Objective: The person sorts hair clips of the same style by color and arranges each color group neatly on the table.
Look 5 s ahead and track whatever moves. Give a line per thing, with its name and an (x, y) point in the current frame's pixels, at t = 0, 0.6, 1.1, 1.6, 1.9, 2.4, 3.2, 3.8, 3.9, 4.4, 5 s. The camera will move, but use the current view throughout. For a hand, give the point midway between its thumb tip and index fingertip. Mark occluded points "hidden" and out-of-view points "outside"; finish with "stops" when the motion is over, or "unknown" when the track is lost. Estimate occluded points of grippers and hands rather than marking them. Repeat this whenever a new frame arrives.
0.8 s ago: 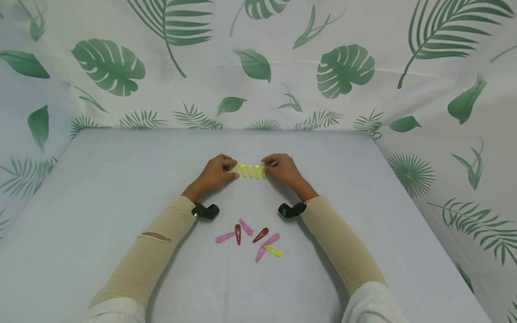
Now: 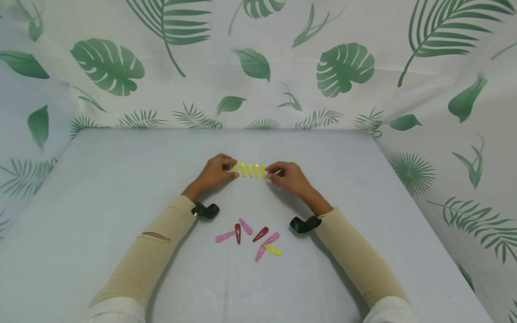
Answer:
yellow hair clip: (273, 249) (273, 249) (273, 249) (273, 249) (273, 249) (271, 250) (269, 253) (271, 252) (272, 250) (276, 240) (275, 220)
right hand: (276, 173) (277, 191) (285, 209) (287, 227) (288, 239) (285, 247) (277, 249) (277, 248) (277, 247) (281, 234) (281, 215)

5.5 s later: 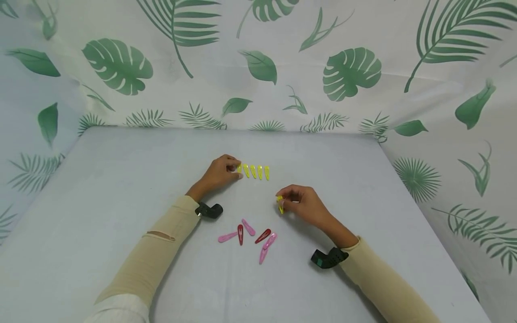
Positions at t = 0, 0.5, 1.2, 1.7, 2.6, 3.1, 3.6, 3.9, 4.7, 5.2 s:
yellow hair clip: (280, 204) (279, 186) (276, 175) stops
right hand: (287, 200) (287, 184) (284, 171) (283, 169) (282, 169) (284, 168) (284, 170) (278, 176) (267, 204) (259, 217)

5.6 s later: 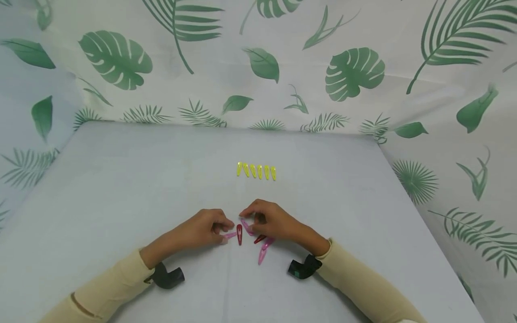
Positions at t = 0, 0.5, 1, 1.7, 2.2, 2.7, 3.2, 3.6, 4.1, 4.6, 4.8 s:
pink hair clip: (229, 236) (229, 238) (230, 227) (234, 217) (234, 209) (236, 196) (236, 188) stops
pink hair clip: (246, 226) (247, 226) (250, 213) (252, 214) (254, 208) (253, 199) (255, 191) (251, 188) stops
left hand: (239, 234) (238, 237) (242, 229) (246, 218) (247, 211) (249, 194) (248, 186) stops
right hand: (254, 223) (255, 224) (258, 214) (261, 212) (260, 205) (259, 196) (261, 187) (259, 183) stops

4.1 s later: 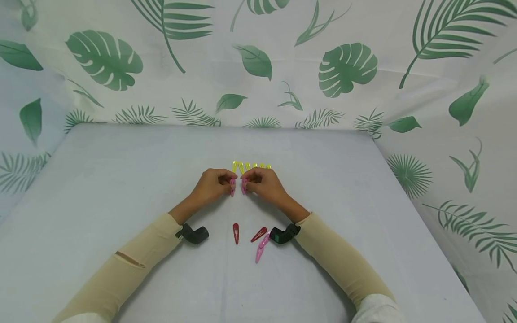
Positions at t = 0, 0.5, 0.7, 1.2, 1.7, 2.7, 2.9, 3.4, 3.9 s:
right hand: (252, 182) (252, 181) (251, 182) (254, 181) (260, 184) (276, 210) (279, 216) (276, 224) (274, 233)

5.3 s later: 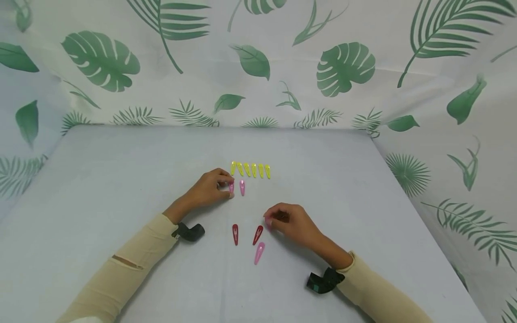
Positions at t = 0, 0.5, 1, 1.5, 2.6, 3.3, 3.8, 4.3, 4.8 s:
pink hair clip: (268, 223) (266, 212) (262, 200) (256, 192) (250, 187) stops
right hand: (275, 220) (273, 208) (268, 196) (263, 187) (258, 183) (259, 183) (264, 189) (269, 202) (274, 217)

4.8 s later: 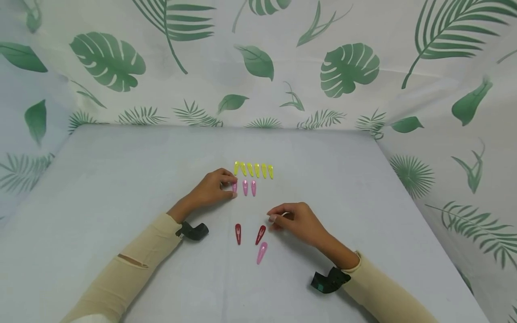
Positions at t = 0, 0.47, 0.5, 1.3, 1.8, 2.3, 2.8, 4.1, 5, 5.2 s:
pink hair clip: (262, 252) (262, 252) (262, 252) (262, 252) (261, 250) (263, 240) (265, 221) (263, 189) stops
right hand: (277, 217) (280, 235) (280, 236) (268, 245) (267, 247) (269, 237) (270, 217) (269, 184) stops

